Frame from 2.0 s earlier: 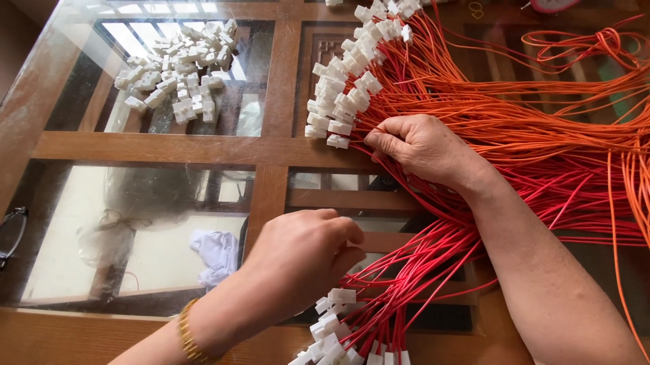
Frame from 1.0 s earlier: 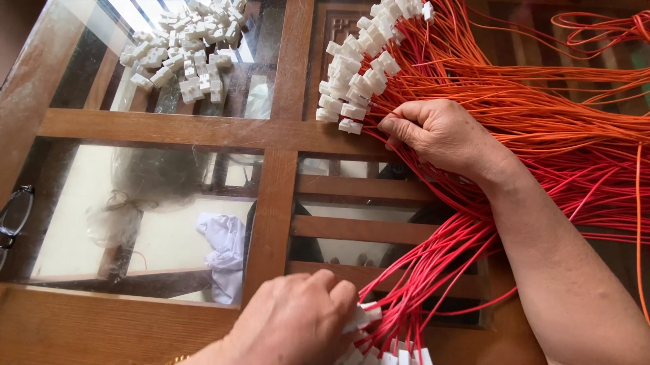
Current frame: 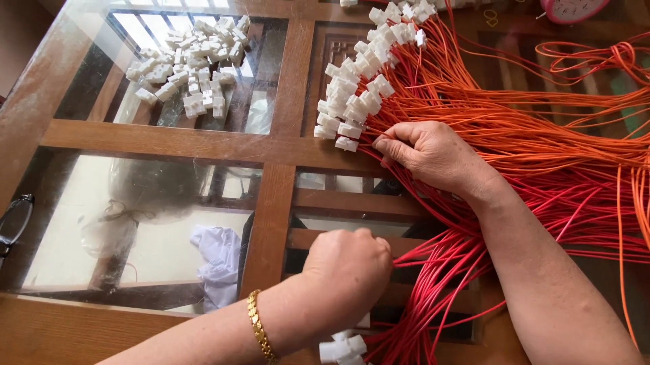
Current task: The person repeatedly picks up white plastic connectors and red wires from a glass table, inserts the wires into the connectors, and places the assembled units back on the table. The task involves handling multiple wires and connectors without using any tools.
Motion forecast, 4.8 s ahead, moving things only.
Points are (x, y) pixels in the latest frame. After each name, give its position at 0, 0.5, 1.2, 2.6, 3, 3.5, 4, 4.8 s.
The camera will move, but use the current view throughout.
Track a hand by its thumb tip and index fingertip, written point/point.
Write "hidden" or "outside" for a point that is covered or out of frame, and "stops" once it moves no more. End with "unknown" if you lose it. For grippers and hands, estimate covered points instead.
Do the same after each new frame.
white connector on a red wire: hidden hidden (330, 170) (368, 96) (361, 94) (365, 93) (367, 93) (372, 97)
single orange wire: (382, 136) (383, 134) (383, 152) (415, 83) (404, 85) (413, 82) (414, 82) (404, 91)
few red wires with white connectors: (396, 263) (369, 195) (327, 188) (307, 210) stops
left hand: (369, 267)/(373, 266) (353, 211)/(352, 188) (352, 132)/(354, 163) (363, 87)/(375, 76) (356, 77)/(361, 66) (355, 88)/(359, 66) (355, 87)/(356, 68) (360, 91)/(361, 77)
right hand: (374, 143)/(376, 161) (378, 139)/(375, 156) (373, 164)/(381, 183) (419, 86)/(407, 105) (400, 94)/(403, 92) (413, 97)/(407, 109) (415, 100)/(411, 112) (406, 102)/(402, 113)

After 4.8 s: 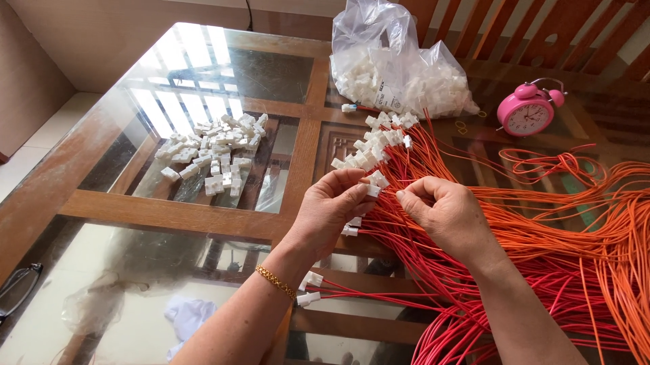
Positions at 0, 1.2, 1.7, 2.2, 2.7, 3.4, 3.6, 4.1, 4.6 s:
left hand: (364, 186)/(363, 174) (368, 188)/(370, 176) (369, 189)/(371, 177) (369, 190)/(372, 177) (369, 192)/(373, 180) (367, 191)/(370, 179) (365, 192)/(370, 180) (369, 194)/(372, 182) (374, 195)/(378, 184)

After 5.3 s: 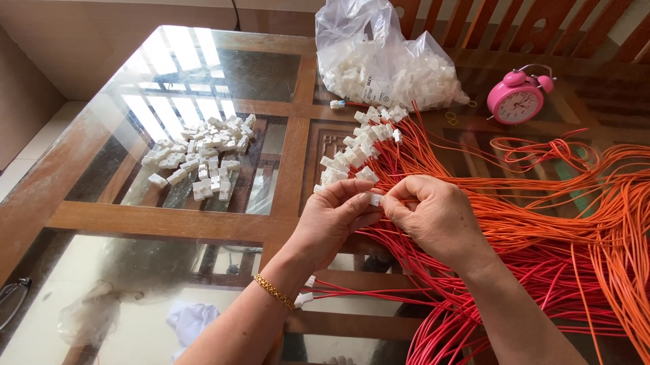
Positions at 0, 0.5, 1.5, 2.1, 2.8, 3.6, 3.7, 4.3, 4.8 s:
bundle of orange wires with metal terminals: (611, 255) (611, 255) (611, 255) (611, 255) outside outside outside (486, 243) (429, 197)
white connector on a red wire: (375, 200) (359, 185) hidden hidden hidden hidden hidden hidden hidden
few red wires with white connectors: (306, 290) (306, 290) (361, 253) (376, 266) (295, 280) stops
left hand: (369, 195)/(373, 184) (350, 187)/(354, 175) (356, 263)/(363, 252) (383, 283)/(382, 266) outside outside outside (380, 173)/(393, 195) (326, 127)/(358, 129)
right hand: (385, 206)/(384, 210) (362, 233)/(374, 169) (367, 167)/(384, 126) outside outside (636, 282)/(602, 290) (634, 281)/(620, 266) (408, 249)/(421, 257) (380, 202)/(390, 215)

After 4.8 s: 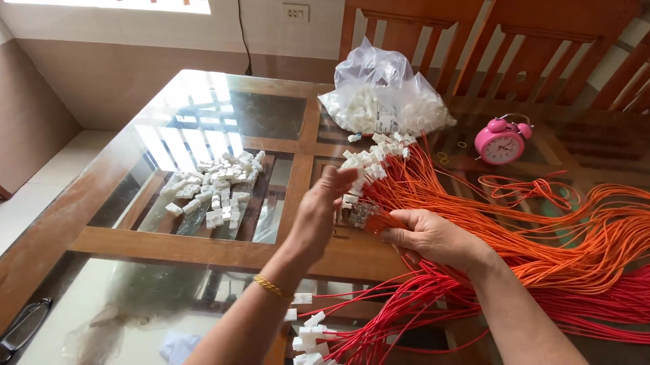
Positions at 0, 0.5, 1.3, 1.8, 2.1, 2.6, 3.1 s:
bundle of orange wires with metal terminals: (416, 229) (406, 234) (392, 217) (388, 223) (404, 214) (426, 216) (430, 216)
few red wires with white connectors: (299, 304) (299, 304) (299, 304) (299, 304) (300, 305) (328, 300) (328, 298)
left hand: (331, 167)/(358, 168) (371, 178)/(392, 187) (357, 216)/(356, 217) (353, 230)/(351, 219) (320, 284)/(318, 286) (327, 302)/(317, 306) (333, 310)/(312, 318)
right hand: (377, 232)/(386, 245) (361, 245)/(365, 247) (360, 225)/(364, 223) (378, 224)/(371, 213) (398, 213)/(393, 212) (408, 211)/(404, 213) (408, 212)/(401, 212)

